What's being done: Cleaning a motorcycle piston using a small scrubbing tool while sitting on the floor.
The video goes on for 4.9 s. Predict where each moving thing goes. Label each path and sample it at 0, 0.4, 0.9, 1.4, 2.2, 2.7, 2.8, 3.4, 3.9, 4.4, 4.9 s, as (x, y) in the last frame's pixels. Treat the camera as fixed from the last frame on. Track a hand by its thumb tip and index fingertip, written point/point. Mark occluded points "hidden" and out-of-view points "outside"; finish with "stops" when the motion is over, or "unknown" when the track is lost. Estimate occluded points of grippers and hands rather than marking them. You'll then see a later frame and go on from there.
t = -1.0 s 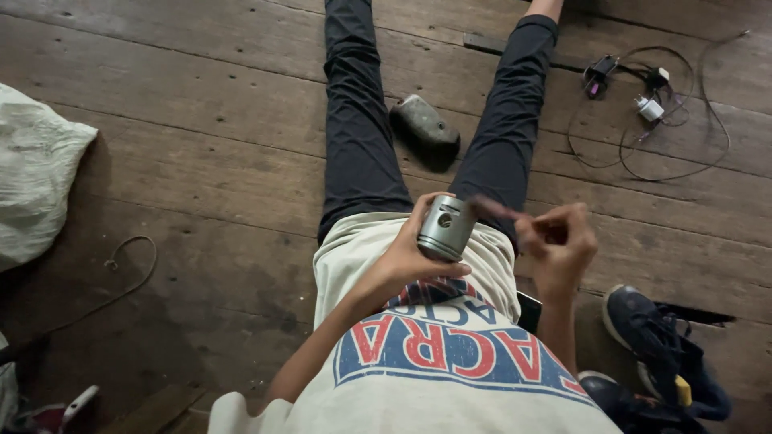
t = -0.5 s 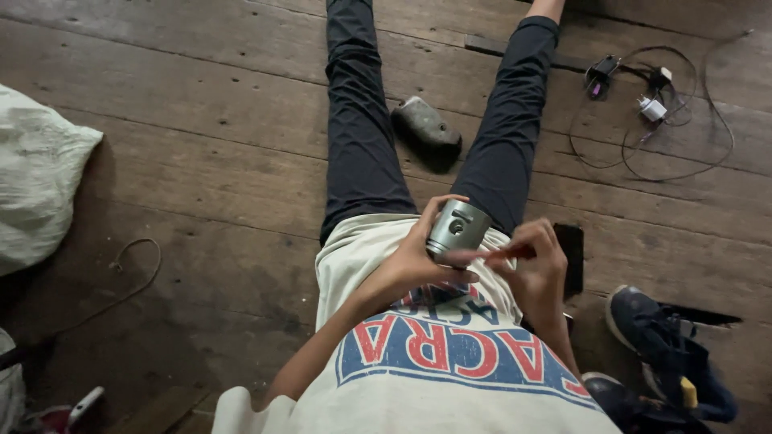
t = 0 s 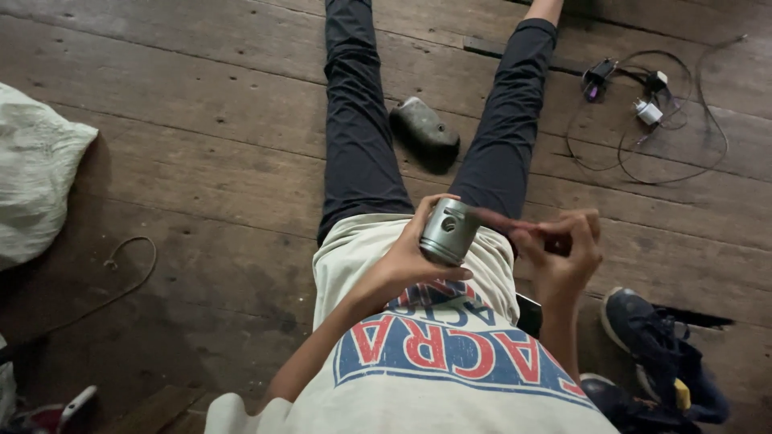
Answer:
red toothbrush: (516, 225) (492, 251) (507, 225) (480, 255) (504, 234) (499, 244) (512, 228) (514, 219) (485, 244) (494, 235) (496, 234)
right hand: (508, 231)/(539, 232) (483, 253)/(502, 250) (505, 233)/(529, 231) (484, 260)/(506, 251) (502, 236)/(530, 238) (501, 239)/(514, 240) (511, 228)/(537, 234) (515, 214)/(539, 224) (487, 245)/(493, 240) (494, 234)/(508, 231) (499, 234)/(514, 232)

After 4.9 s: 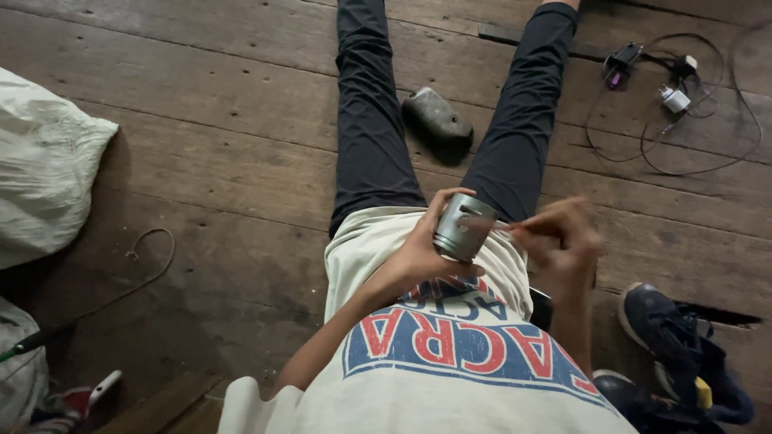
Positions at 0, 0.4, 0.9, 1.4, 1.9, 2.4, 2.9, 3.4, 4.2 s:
red toothbrush: (509, 227) (528, 221) (495, 248) (530, 220) (503, 240) (518, 233) (625, 236) (611, 257) (472, 272)
left hand: (481, 277)/(472, 193) (478, 273)/(464, 188) (481, 266)/(468, 186) (478, 271)/(465, 186) (482, 271)/(467, 185) (482, 272)/(469, 187) (495, 278)/(481, 196) (493, 276)/(478, 195) (481, 249)/(448, 179)
right hand: (513, 227)/(529, 225) (525, 220)/(549, 224) (490, 249)/(509, 243) (527, 219)/(548, 222) (497, 235)/(515, 236) (519, 234)/(537, 235) (602, 236)/(628, 255) (591, 261)/(617, 274) (482, 262)/(495, 256)

